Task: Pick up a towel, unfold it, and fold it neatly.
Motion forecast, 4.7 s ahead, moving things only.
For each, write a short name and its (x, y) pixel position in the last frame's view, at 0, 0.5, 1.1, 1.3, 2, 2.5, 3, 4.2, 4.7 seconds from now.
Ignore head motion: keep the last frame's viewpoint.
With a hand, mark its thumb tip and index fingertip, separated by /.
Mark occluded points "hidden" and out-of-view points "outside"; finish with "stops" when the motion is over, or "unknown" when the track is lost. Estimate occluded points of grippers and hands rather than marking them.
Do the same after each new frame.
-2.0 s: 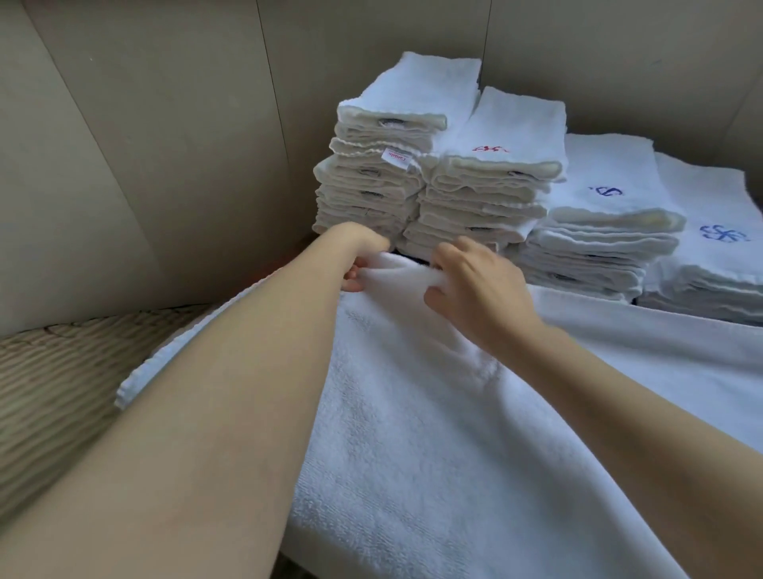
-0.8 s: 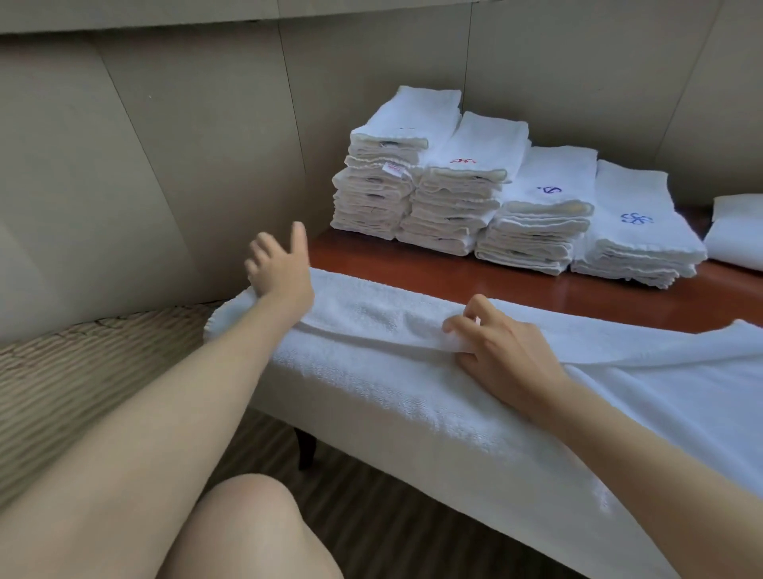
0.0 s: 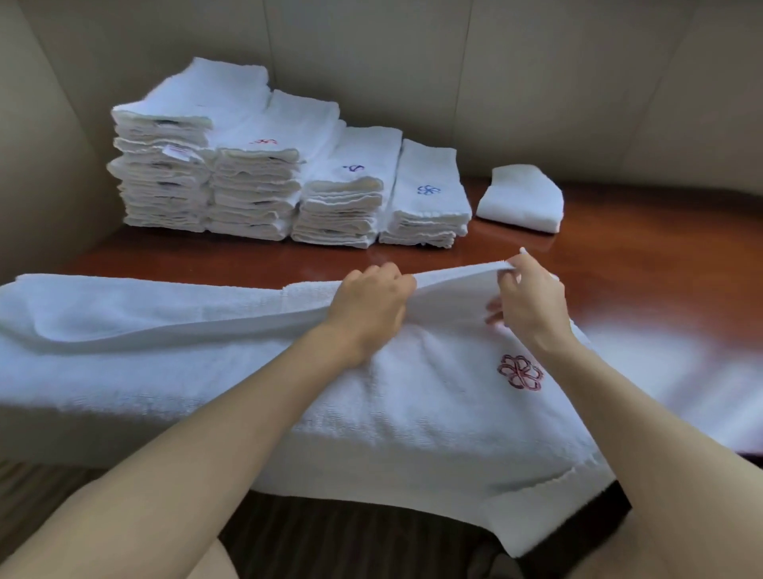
white towel with red flower: (310, 400) (321, 411) (326, 401) (351, 377) (396, 354) (399, 355) (369, 345) (380, 358) (390, 351)
left hand: (397, 294)/(403, 286) (414, 307)/(402, 337) (344, 317)/(335, 315) (372, 282)/(368, 283) (471, 301)/(459, 285) (466, 301)/(481, 294) (274, 289)/(302, 262) (287, 282)/(287, 257) (403, 289)/(398, 265)
right hand: (511, 269)/(500, 272) (561, 257)/(544, 300) (501, 342)/(500, 335) (524, 291)/(519, 294) (621, 264)/(627, 251) (646, 280)/(639, 255) (350, 286)/(342, 269) (306, 297)/(305, 285) (484, 291)/(491, 277)

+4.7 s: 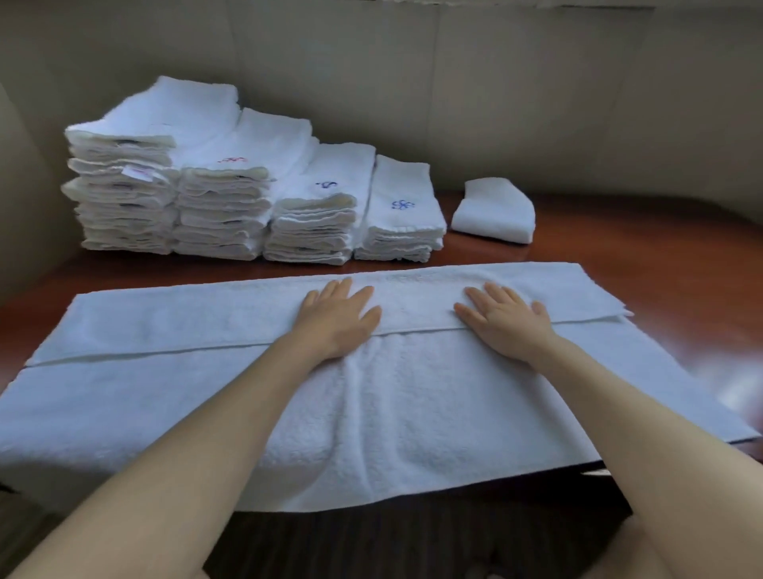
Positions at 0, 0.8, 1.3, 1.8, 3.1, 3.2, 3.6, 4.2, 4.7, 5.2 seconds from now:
white towel with red flower: (370, 370) (383, 375) (375, 372) (360, 361) (328, 361) (326, 362) (319, 371) (345, 333) (341, 287) (323, 301)
left hand: (380, 306)/(375, 281) (429, 307)/(431, 280) (431, 305)/(431, 278) (339, 296)/(332, 273) (27, 385)/outside (52, 416)/(23, 484) (28, 458)/(54, 479) (34, 322)/(47, 310) (82, 332)/(72, 300) (83, 294)/(93, 284)
right hand: (462, 305)/(469, 290) (452, 294)/(449, 285) (505, 272)/(515, 263) (386, 294)/(371, 277) (71, 450)/(76, 402) (73, 457)/(72, 402) (64, 471)/(70, 411) (193, 354)/(181, 344) (240, 222)/(227, 224) (224, 264)/(225, 271)

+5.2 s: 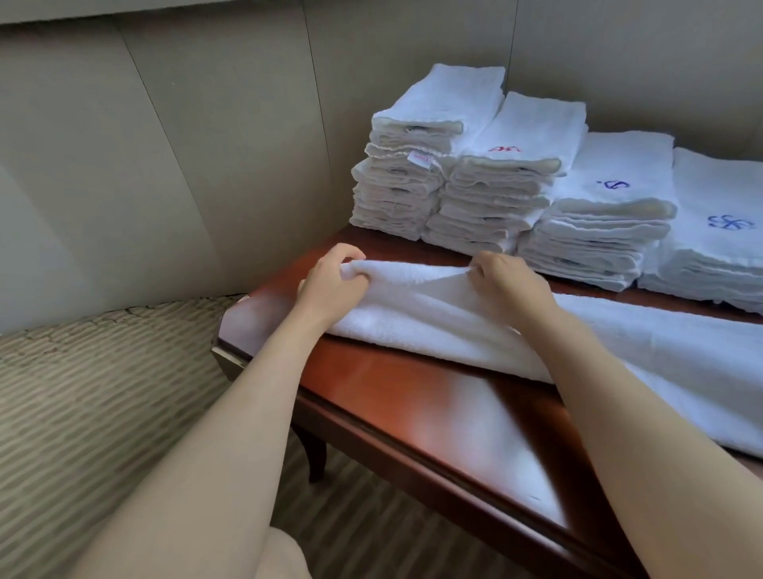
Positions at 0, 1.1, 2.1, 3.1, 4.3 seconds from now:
white towel with red flower: (608, 340) (582, 342) (651, 367) (648, 373) (649, 357)
left hand: (368, 273)/(370, 264) (349, 240)/(349, 255) (660, 330)/(649, 327) outside/(746, 312) (613, 309)/(576, 295)
right hand: (484, 265)/(478, 272) (450, 247)/(436, 247) outside outside outside

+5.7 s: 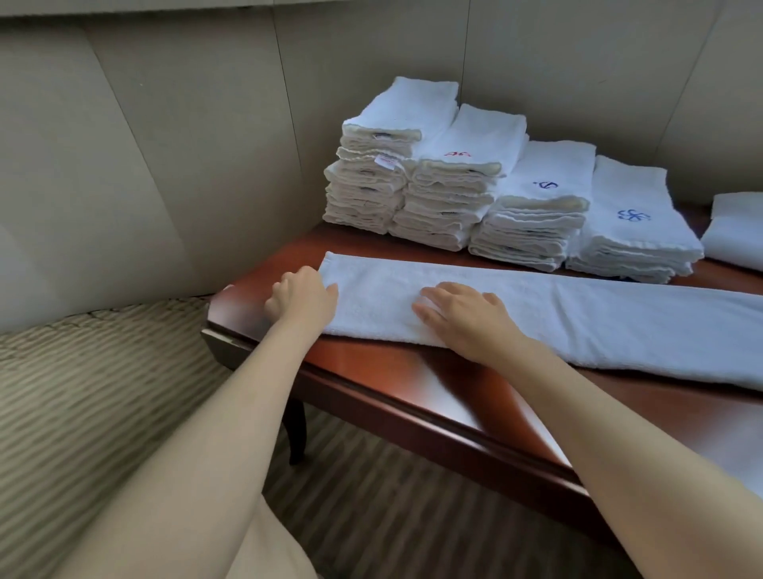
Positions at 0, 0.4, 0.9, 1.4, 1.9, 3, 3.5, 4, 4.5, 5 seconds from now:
white towel with red flower: (560, 320) (562, 321) (558, 322) (555, 320) (534, 323) (566, 321) (568, 320) (551, 317) (539, 314) (547, 314)
left hand: (326, 281)/(304, 281) (340, 274)/(342, 250) (468, 313)/(457, 287) (613, 332)/(603, 311) (653, 312)/(630, 286) (611, 321)/(603, 294) (398, 290)/(388, 270) (312, 271)/(290, 279) (324, 276)/(302, 272) (334, 249)/(337, 256)
right hand: (417, 303)/(419, 295) (505, 310)/(499, 298) (656, 340)/(656, 320) (718, 335)/(710, 318) outside (647, 286)/(635, 264) (438, 316)/(434, 311) (390, 293)/(392, 281) (370, 281)/(372, 279) (325, 298)/(330, 264)

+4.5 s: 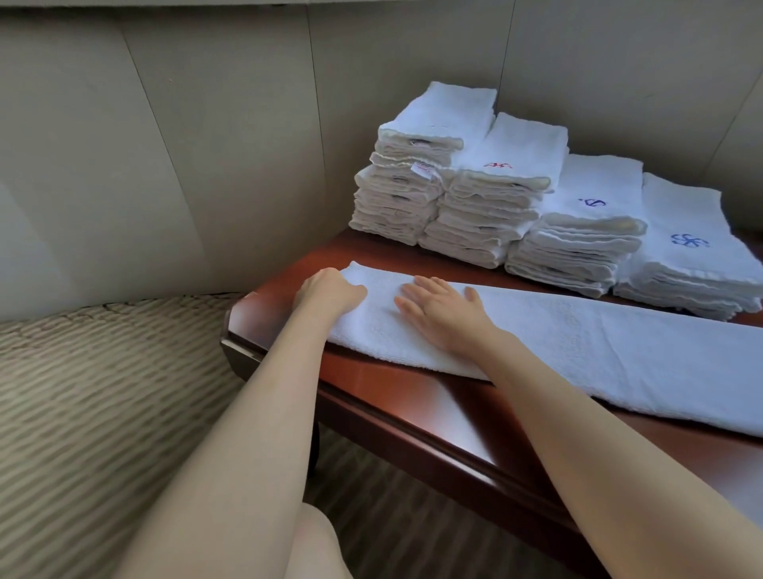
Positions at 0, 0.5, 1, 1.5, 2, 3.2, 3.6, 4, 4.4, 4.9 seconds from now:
white towel with red flower: (590, 346) (606, 349) (627, 345) outside outside outside outside outside (573, 183) (541, 113)
left hand: (353, 289)/(329, 283) (366, 261)/(368, 268) (568, 270)/(536, 222) (649, 372)/(706, 333) (653, 370)/(712, 317) (723, 358)/(695, 310) (633, 302)/(609, 255) (726, 306)/(646, 247) (509, 336)/(496, 313) (479, 160)/(471, 163)
right hand: (403, 298)/(403, 294) (359, 317)/(362, 278) (609, 245)/(603, 221) outside outside (683, 415)/(708, 324) outside outside outside outside

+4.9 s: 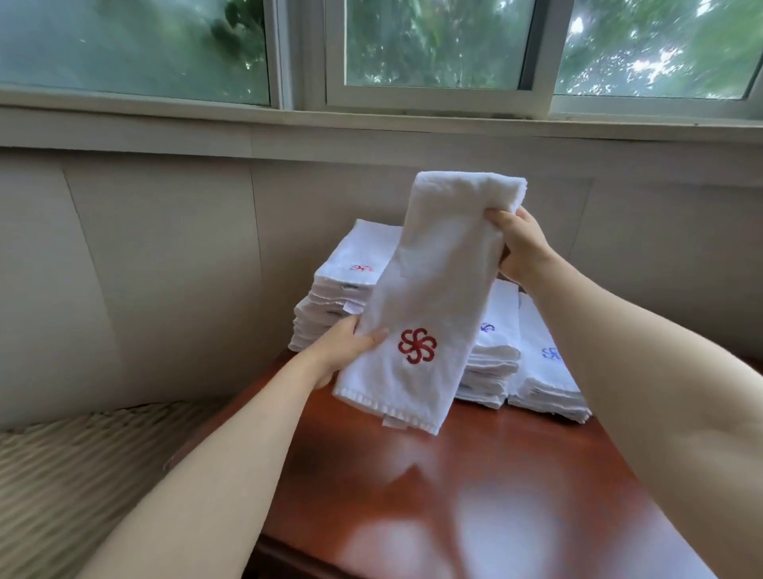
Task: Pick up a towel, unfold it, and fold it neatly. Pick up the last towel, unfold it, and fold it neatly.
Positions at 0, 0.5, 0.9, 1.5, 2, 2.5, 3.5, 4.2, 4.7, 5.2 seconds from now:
white towel with red flower: (432, 298) (435, 240) (437, 278) stops
white towel with blue-purple emblem: (638, 351) (638, 351) (638, 351) (638, 351) (638, 351) (633, 376) (532, 422) (528, 429) (533, 438) (525, 443)
left hand: (393, 327)/(388, 321) (399, 247)/(399, 258) (409, 288)/(402, 275) (401, 292)/(400, 290) (574, 341)/(576, 325) (606, 435)/(609, 404) (430, 423)/(420, 411) (413, 428)/(365, 386) (429, 408)/(404, 379) (391, 441)/(397, 411)
right hand: (486, 216)/(483, 203) (473, 195)/(472, 191) (449, 256)/(465, 257) (449, 266)/(457, 260) (634, 373)/(645, 355) (667, 414)/(675, 418) (480, 447)/(467, 426) (475, 431)/(494, 424) (454, 438)/(462, 418) (436, 466)/(441, 464)

